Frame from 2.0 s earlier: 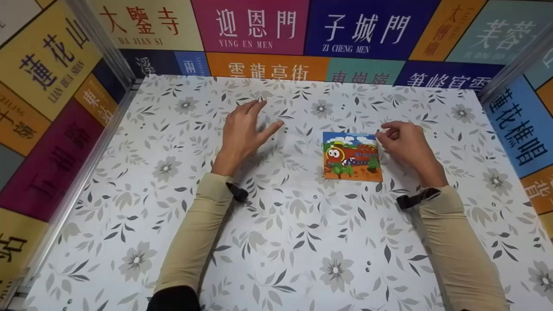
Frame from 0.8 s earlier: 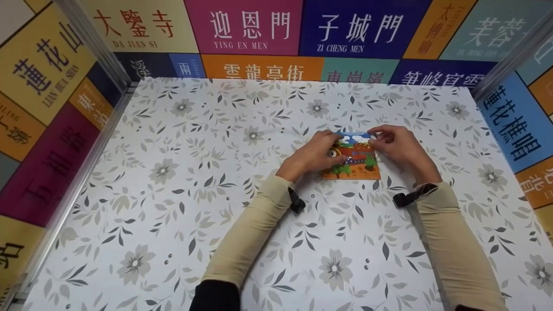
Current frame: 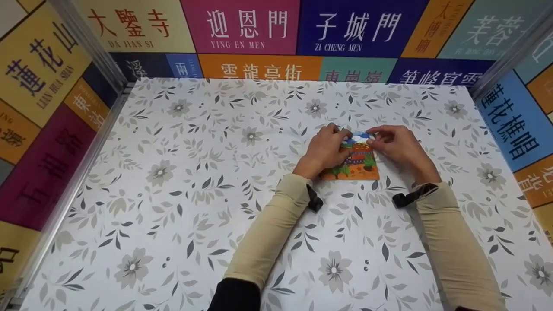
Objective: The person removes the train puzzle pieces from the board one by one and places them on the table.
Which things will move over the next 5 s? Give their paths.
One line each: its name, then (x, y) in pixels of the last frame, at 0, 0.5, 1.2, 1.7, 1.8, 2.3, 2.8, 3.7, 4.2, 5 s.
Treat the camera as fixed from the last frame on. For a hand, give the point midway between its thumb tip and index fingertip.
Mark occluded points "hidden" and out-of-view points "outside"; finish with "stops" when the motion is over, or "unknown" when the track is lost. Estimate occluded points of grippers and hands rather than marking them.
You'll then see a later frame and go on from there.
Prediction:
left hand: (357, 139) (365, 142) (365, 143) (366, 139) stops

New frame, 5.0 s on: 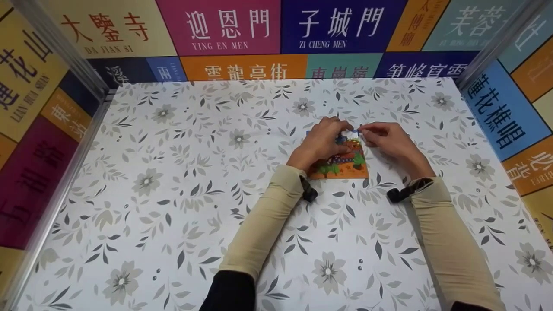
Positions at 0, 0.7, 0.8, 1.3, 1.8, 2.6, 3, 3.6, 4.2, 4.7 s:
puzzle piece with cloud and red patch: (351, 137) (350, 135) (350, 135) (336, 130) (313, 131) (294, 140) (294, 140) (291, 136) stops
left hand: (357, 135) (355, 131) (354, 129) (337, 123) (315, 125) (297, 134) (296, 135) (296, 133) (311, 131) (326, 137)

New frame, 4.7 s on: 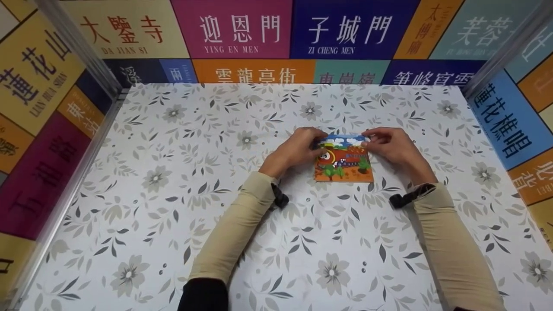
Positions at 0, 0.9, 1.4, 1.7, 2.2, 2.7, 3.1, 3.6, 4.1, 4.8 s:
left hand: (333, 140) (341, 141) (342, 141) (343, 143) (345, 141) (345, 141) (346, 141) (347, 140) (349, 142) (351, 144)

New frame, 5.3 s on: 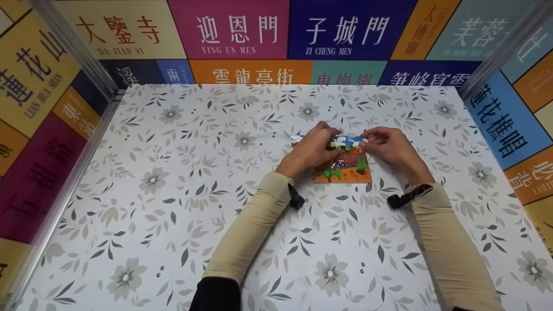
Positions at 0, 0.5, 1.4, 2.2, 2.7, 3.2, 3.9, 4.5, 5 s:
puzzle piece with blue sky and clouds: (342, 142) (321, 135) (283, 135) (278, 141) stops
left hand: (346, 138) (325, 132) (287, 133) (281, 137) (281, 138) (283, 134) (313, 135) (323, 141) (327, 146)

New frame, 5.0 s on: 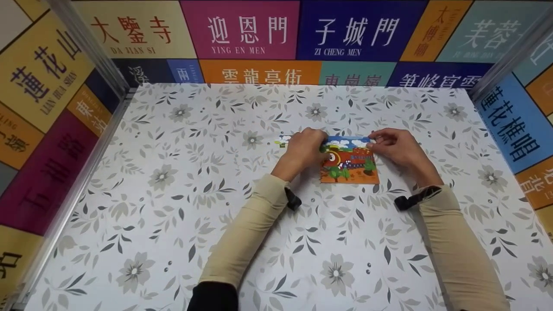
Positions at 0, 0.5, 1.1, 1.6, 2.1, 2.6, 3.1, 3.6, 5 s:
puzzle piece with cloud and green-yellow patch: (329, 143) (329, 143) (329, 143) (327, 141) (317, 133) (288, 131) (269, 139) (270, 142) hidden
left hand: (335, 146) (336, 143) (336, 142) (335, 139) (323, 130) (291, 127) (272, 134) (270, 138) (305, 141)

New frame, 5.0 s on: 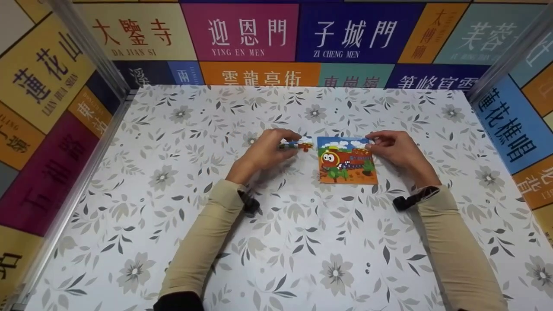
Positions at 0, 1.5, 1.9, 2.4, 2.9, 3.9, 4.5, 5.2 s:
puzzle piece with red train carriage: (364, 161) (364, 161) (364, 161) (365, 160) (363, 160) (358, 154) (331, 151) (305, 152)
left hand: (304, 142) (364, 155) (366, 155) (369, 155) (370, 154) (369, 151) (336, 144) (312, 151)

